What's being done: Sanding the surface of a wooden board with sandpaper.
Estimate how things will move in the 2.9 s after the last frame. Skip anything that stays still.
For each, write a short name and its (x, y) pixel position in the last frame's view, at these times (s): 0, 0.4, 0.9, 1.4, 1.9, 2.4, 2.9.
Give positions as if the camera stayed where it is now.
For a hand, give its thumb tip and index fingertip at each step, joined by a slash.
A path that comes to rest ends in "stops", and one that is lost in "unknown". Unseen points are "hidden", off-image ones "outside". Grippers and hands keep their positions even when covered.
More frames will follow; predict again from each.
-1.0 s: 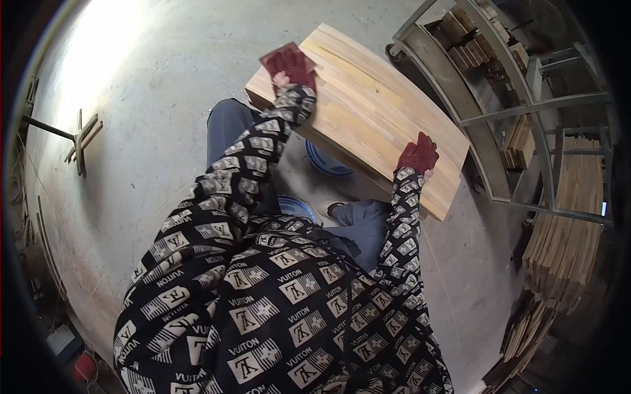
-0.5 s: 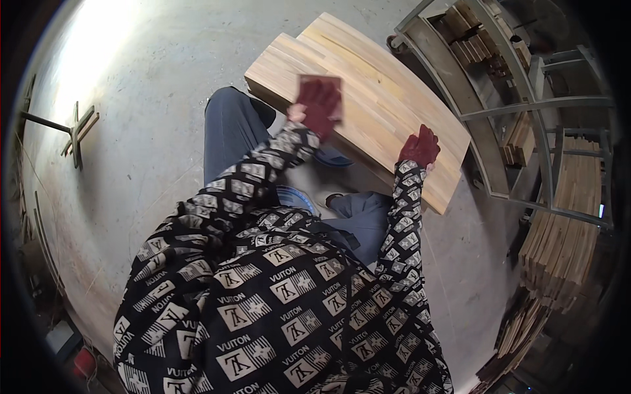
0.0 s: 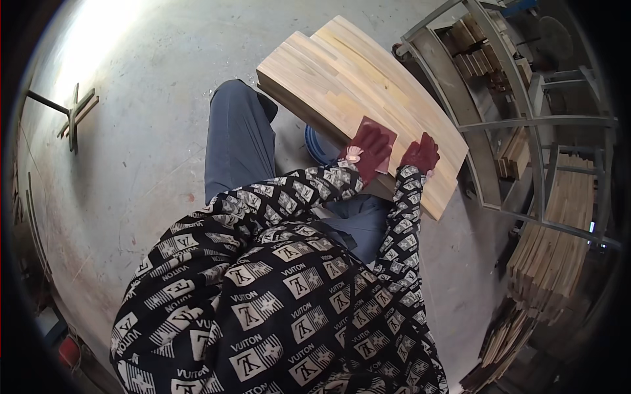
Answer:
reddish-brown sandpaper sheet: (375, 144) (269, 65) (336, 109) (363, 116) (295, 50) (338, 101) (384, 139)
left hand: (374, 168)/(388, 143) (295, 81)/(289, 59) (337, 132)/(348, 109) (351, 128)/(362, 107) (316, 62)/(309, 42) (342, 127)/(354, 100) (388, 162)/(400, 143)

